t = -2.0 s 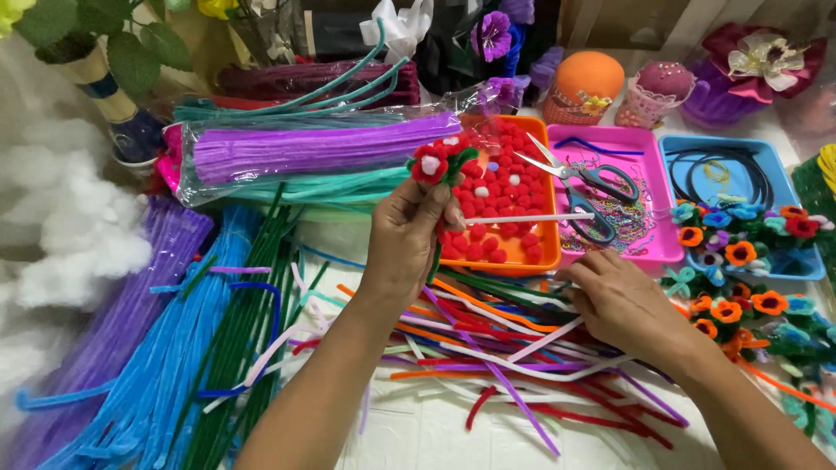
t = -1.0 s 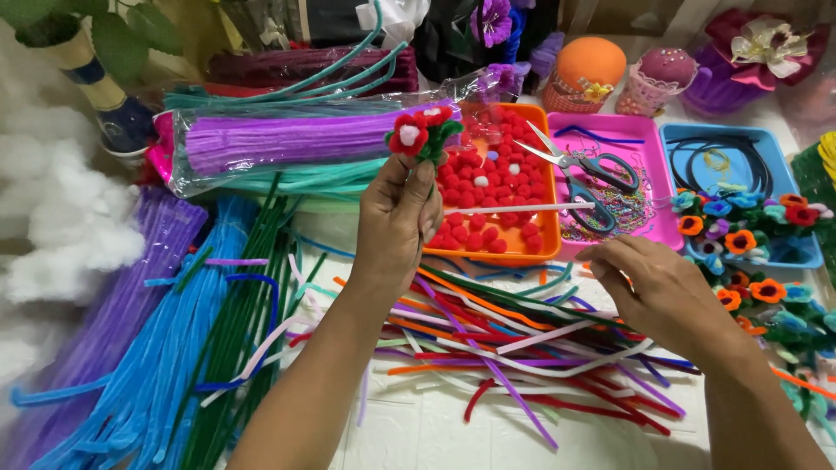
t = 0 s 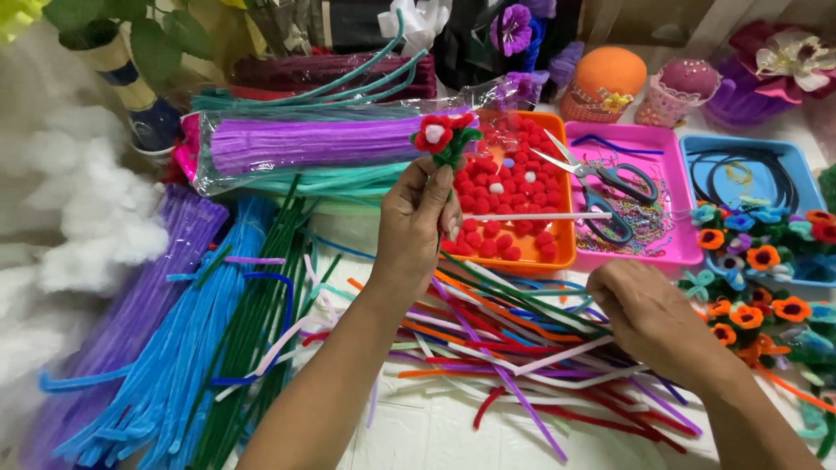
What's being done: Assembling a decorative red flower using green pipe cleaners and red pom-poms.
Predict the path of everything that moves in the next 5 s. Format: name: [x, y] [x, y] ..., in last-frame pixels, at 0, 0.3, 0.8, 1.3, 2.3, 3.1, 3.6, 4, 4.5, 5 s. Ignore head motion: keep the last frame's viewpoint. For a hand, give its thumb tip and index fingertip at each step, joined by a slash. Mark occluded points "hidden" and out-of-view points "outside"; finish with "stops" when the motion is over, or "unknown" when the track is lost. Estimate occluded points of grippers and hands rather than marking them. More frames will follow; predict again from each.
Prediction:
red pipe-cleaner flower bunch with green stem: [445, 141] [443, 137] [441, 135] [437, 126] [440, 135] [493, 162] [518, 174] [531, 179] [490, 156] [437, 143]
dark green pipe cleaner: [522, 298] [522, 298] [482, 279] [478, 268] [527, 194] [532, 203] [528, 206] [532, 210] [526, 200] [504, 254]
left hand: [447, 172]/[458, 171] [443, 170]/[454, 164] [449, 174]/[455, 154] [441, 167]/[451, 151] [455, 180]/[468, 173] [483, 197]/[490, 180] [498, 208]/[509, 183] [498, 208]/[507, 187] [479, 201]/[485, 178] [465, 180]/[467, 164]
right hand: [602, 292]/[597, 296] [608, 286]/[607, 291] [515, 297]/[522, 293] [528, 289]/[527, 291] [611, 202]/[597, 184] [558, 214]/[545, 208] [544, 215]/[538, 219] [548, 219]/[534, 210] [558, 208]/[548, 222] [515, 236]/[493, 214]

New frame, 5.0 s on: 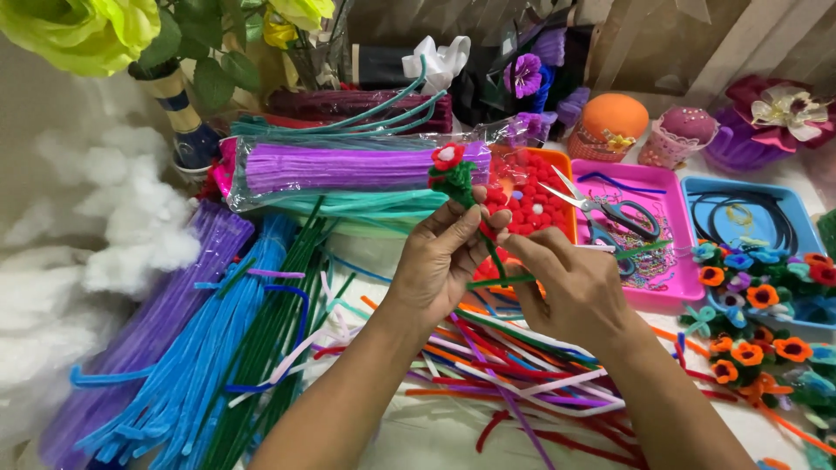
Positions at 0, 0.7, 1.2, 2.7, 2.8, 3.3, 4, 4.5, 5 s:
red pipe-cleaner flower bunch with green stem: [453, 176] [452, 181] [462, 186] [542, 196] [553, 201] [567, 205] [543, 206] [541, 196] [562, 220]
dark green pipe cleaner: [512, 279] [524, 266] [523, 271] [561, 241] [565, 240] [567, 255] [565, 249] [536, 256] [533, 245]
left hand: [478, 210]/[479, 196] [494, 212]/[476, 215] [498, 220]/[482, 224] [519, 235]/[514, 221] [526, 243]/[525, 225] [537, 261]/[541, 238] [523, 239]/[517, 227] [522, 238]/[515, 228] [530, 252]/[534, 238]
right hand: [522, 264]/[503, 242] [528, 265]/[521, 254] [533, 278]/[529, 273] [528, 245]/[519, 242] [535, 243]/[533, 244] [538, 245]/[546, 250] [554, 254]/[540, 237] [538, 266]/[538, 258] [555, 253]/[556, 258]

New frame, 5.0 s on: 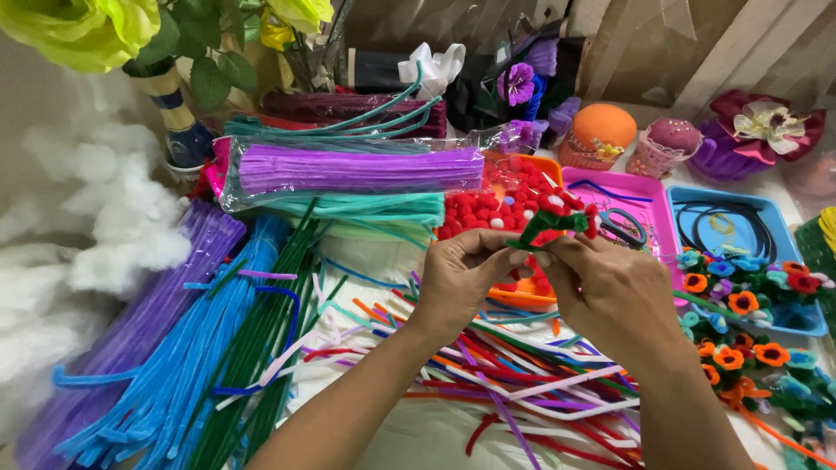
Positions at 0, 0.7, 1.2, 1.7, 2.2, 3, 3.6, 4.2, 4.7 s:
red pipe-cleaner flower bunch with green stem: [554, 223] [570, 256] [576, 325] [533, 240] [546, 237] [549, 219] [554, 213] [545, 213] [506, 221]
dark green pipe cleaner: [525, 247] [536, 261] [551, 300] [520, 266] hidden hidden hidden hidden hidden
left hand: [523, 254]/[526, 240] [520, 260]/[525, 257] [533, 308]/[534, 310] [505, 247]/[505, 242] [501, 244]/[498, 233] [511, 243]/[508, 239] [524, 251]/[525, 246] [535, 263]/[543, 272] [523, 254]/[517, 247]
right hand: [546, 255]/[548, 260] [573, 271]/[595, 290] [562, 289]/[568, 303] [534, 274]/[535, 286] [557, 252]/[559, 270] [531, 255]/[528, 257] [543, 246]/[533, 252] [539, 250]/[523, 246] [535, 261]/[526, 265]

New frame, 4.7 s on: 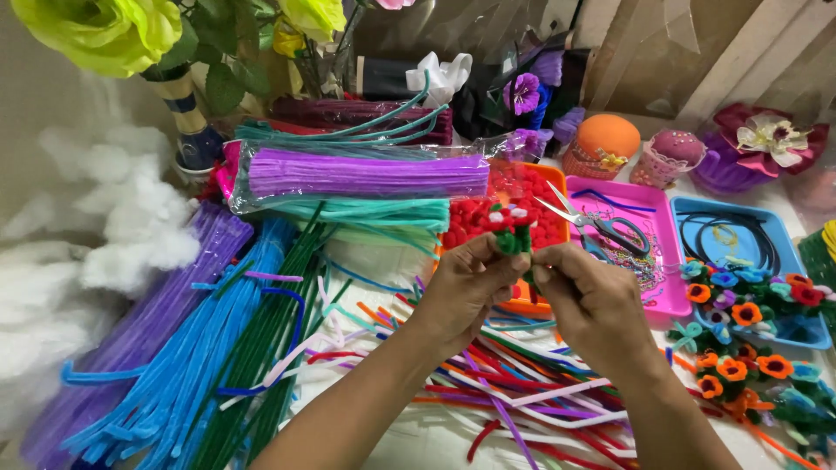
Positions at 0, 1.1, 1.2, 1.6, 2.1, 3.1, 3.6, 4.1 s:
red pipe-cleaner flower bunch with green stem: [511, 228] [525, 233] [524, 229] [519, 227] [522, 232] [503, 247] [501, 246] [508, 230]
left hand: [527, 261]/[521, 254] [531, 262]/[527, 253] [529, 260]/[528, 251] [534, 263]/[522, 258] [528, 262]/[526, 270] [532, 274]/[529, 255] [522, 280]/[515, 244] [521, 260]/[521, 242]

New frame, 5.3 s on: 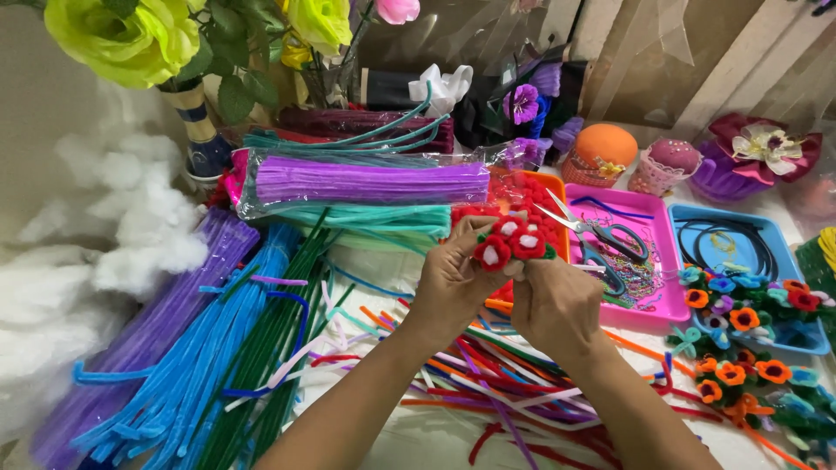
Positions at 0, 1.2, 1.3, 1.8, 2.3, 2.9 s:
red pipe-cleaner flower bunch with green stem: [509, 244] [506, 229] [511, 231] [498, 228] [524, 239] [520, 243]
left hand: [522, 263]/[520, 230] [486, 252]/[474, 221] [512, 259]/[482, 219] [493, 250]/[473, 207] [510, 262]/[521, 213] [508, 255]/[517, 215]
right hand: [518, 275]/[520, 276] [511, 264]/[512, 262] [510, 266]/[515, 275] [494, 271]/[509, 246] [530, 258]/[525, 248] [523, 266]/[521, 251]

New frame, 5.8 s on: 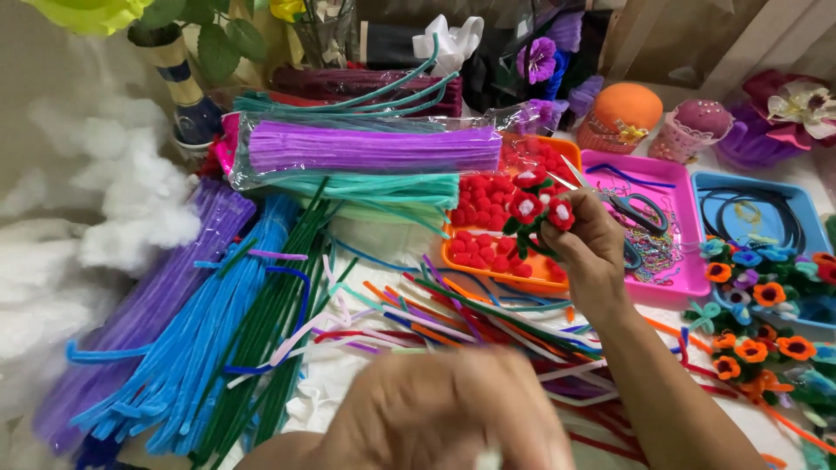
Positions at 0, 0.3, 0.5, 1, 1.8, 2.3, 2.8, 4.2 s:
red pipe-cleaner flower bunch with green stem: [538, 211] [538, 214] [538, 212] [527, 222] [500, 245] [500, 239] [496, 255] [510, 201]
left hand: outside/[533, 464] [506, 241]/[489, 198] [533, 250]/[521, 216] [520, 242]/[522, 221] [515, 279]/[524, 262] [530, 266]/[530, 247] [524, 277]/[523, 269] [519, 224]/[527, 210]
right hand: [548, 226]/[556, 219] [548, 228]/[553, 215] [542, 233]/[547, 215] [531, 243]/[534, 223] [529, 284]/[532, 280] [540, 286]/[543, 287] [521, 294]/[528, 298] [528, 266]/[534, 277]

